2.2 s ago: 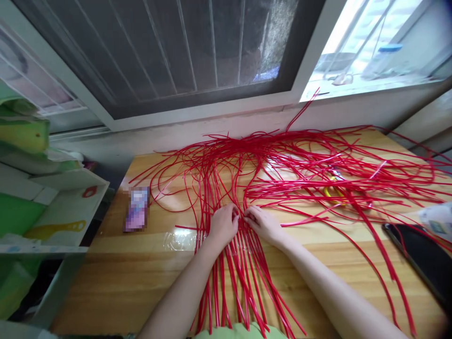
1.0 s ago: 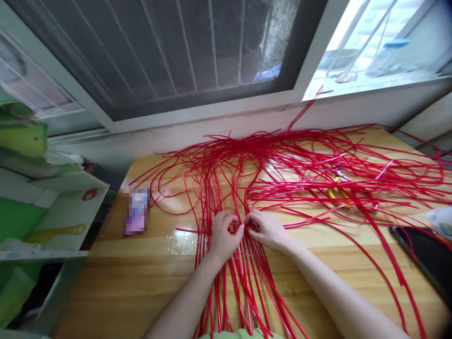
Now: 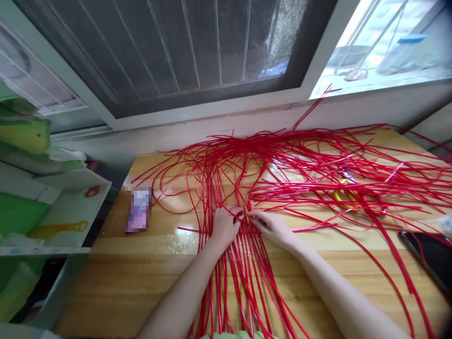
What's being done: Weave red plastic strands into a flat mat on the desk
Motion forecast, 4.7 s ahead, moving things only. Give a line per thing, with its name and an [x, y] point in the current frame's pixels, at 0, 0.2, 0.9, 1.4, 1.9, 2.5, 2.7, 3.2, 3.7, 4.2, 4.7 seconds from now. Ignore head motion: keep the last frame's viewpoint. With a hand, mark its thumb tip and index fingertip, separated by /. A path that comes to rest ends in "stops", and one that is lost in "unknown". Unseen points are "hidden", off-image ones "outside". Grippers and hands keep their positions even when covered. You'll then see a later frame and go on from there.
left hand: [242, 217]/[245, 210] [240, 217]/[239, 209] [240, 215]/[236, 215] [237, 214]/[235, 205] [243, 210]/[240, 210] [244, 212]/[242, 215] [246, 218]/[244, 217] [250, 228]/[260, 219] [240, 226]/[243, 219] [236, 230]/[235, 227] [240, 225]/[239, 226]
right hand: [253, 221]/[246, 216] [252, 220]/[247, 213] [250, 225]/[248, 222] [251, 223]/[250, 222] [252, 223]/[251, 223] [250, 221]/[250, 221] [250, 219]/[250, 221] [256, 223]/[251, 221] [258, 219]/[253, 207] [259, 218]/[255, 215] [248, 223]/[249, 221]

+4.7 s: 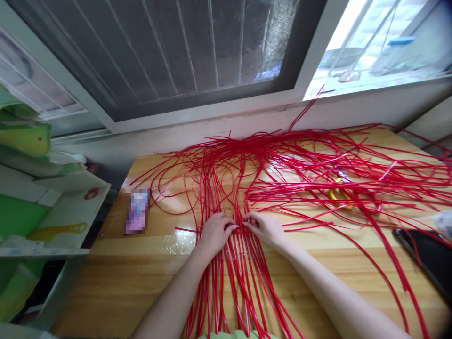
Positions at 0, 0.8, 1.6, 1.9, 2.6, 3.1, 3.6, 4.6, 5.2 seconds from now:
long red plastic strand: [312, 219] [280, 210] [285, 197] [285, 205] [316, 236] [304, 230] [303, 228] [302, 222] [301, 222]
left hand: [237, 225]/[236, 226] [126, 202]/[125, 207] [248, 212]/[243, 219] [261, 216]/[256, 222] [247, 236]/[251, 221] [244, 241]/[252, 219] [248, 243]/[251, 217] [247, 244]/[245, 217] [246, 244]/[245, 216]
right hand: [245, 223]/[246, 221] [262, 212]/[258, 209] [290, 202]/[284, 201] [264, 220]/[254, 212] [264, 225]/[269, 230] [249, 231]/[255, 227] [249, 231]/[248, 218] [250, 231]/[243, 219] [250, 231]/[243, 217]

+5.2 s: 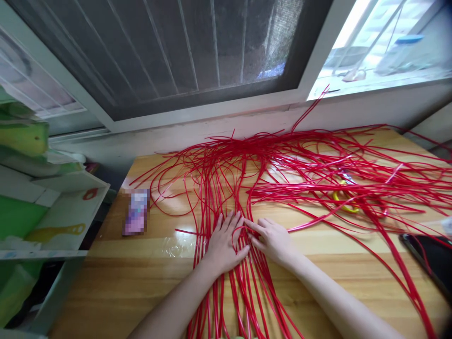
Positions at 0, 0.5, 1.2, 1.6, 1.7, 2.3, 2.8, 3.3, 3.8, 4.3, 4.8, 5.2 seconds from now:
long red plastic strand: [304, 226] [304, 226] [308, 228] [307, 227] [308, 227] [300, 268] [300, 267] [274, 219] [248, 213] [257, 211] stops
left hand: [248, 247]/[246, 219] [252, 249]/[244, 218] [253, 225]/[250, 221] [255, 219]/[247, 211] [256, 218]/[247, 214] [253, 227]/[257, 224] [254, 223]/[253, 214] [206, 220]/[207, 220] [203, 218]/[202, 215] [232, 200]/[223, 188] [236, 202]/[233, 202] [247, 216]/[249, 214]
right hand: [251, 234]/[244, 219] [260, 225]/[251, 220] [264, 219]/[257, 218] [262, 219]/[257, 216] [261, 220]/[258, 219] [257, 223]/[258, 227] [262, 232]/[264, 238] [291, 216]/[301, 226] [261, 218]/[255, 214] [250, 211]/[250, 214] [256, 205]/[257, 210] [246, 210]/[246, 213]

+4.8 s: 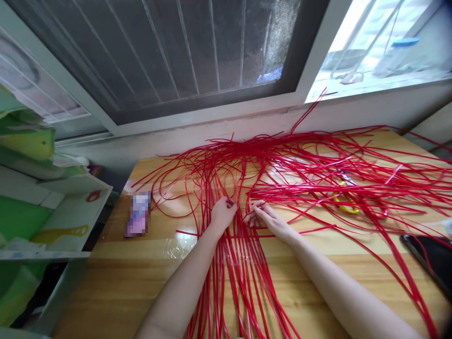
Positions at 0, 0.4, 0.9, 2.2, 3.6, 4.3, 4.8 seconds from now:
left hand: [237, 204]/[233, 204] [246, 217]/[248, 215] [244, 217]/[246, 214] [247, 223]/[244, 213] [244, 220]/[240, 208] [244, 221]/[236, 203] [243, 225]/[240, 207]
right hand: [255, 207]/[257, 211] [246, 212]/[246, 214] [248, 209]/[248, 212] [260, 201]/[260, 212] [262, 201]/[264, 212] [264, 200]/[268, 212] [267, 199]/[267, 211]

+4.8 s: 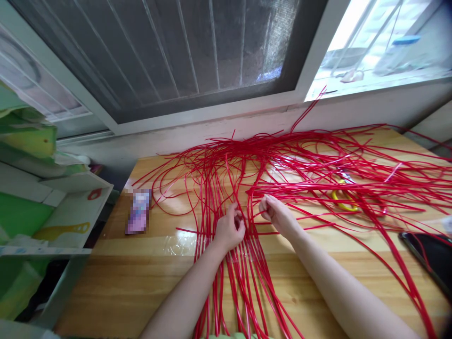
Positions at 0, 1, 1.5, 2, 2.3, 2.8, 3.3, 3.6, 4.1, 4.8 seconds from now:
long red plastic strand: [264, 207] [277, 233] [299, 229] [280, 226] [295, 221] [274, 225] [291, 222] [291, 222] [297, 221] [300, 221]
left hand: [243, 222]/[240, 205] [240, 223]/[236, 202] [243, 222]/[239, 204] [242, 222]/[238, 209] [242, 222]/[235, 208] [242, 222]/[235, 204] [238, 222]/[236, 206] [245, 224]/[237, 206] [242, 224]/[239, 208] [246, 231]/[247, 215]
right hand: [266, 197]/[266, 208] [278, 234]/[279, 236] [304, 227]/[304, 229] [287, 228]/[281, 229] [309, 220]/[304, 220] [280, 227]/[272, 226] [293, 191]/[293, 188] [274, 199]/[268, 198] [258, 233]/[251, 228] [272, 232]/[266, 233]

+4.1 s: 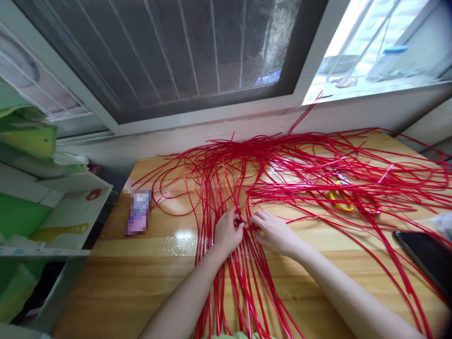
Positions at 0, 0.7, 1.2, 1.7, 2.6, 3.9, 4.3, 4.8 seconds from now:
long red plastic strand: [297, 220] [299, 221] [299, 223] [310, 237] [292, 229] [316, 253] [317, 255] [304, 233]
left hand: [243, 224]/[240, 208] [247, 231]/[248, 215] [244, 229]/[248, 216] [244, 229]/[249, 213] [242, 223]/[243, 206] [243, 215]/[240, 218] [249, 220]/[248, 219] [235, 226]/[234, 222]
right hand: [259, 232]/[252, 228] [272, 232]/[266, 233] [271, 234]/[263, 231] [276, 237]/[269, 235] [247, 231]/[245, 232] [247, 221]/[244, 221] [249, 225]/[244, 225] [247, 233]/[241, 225]

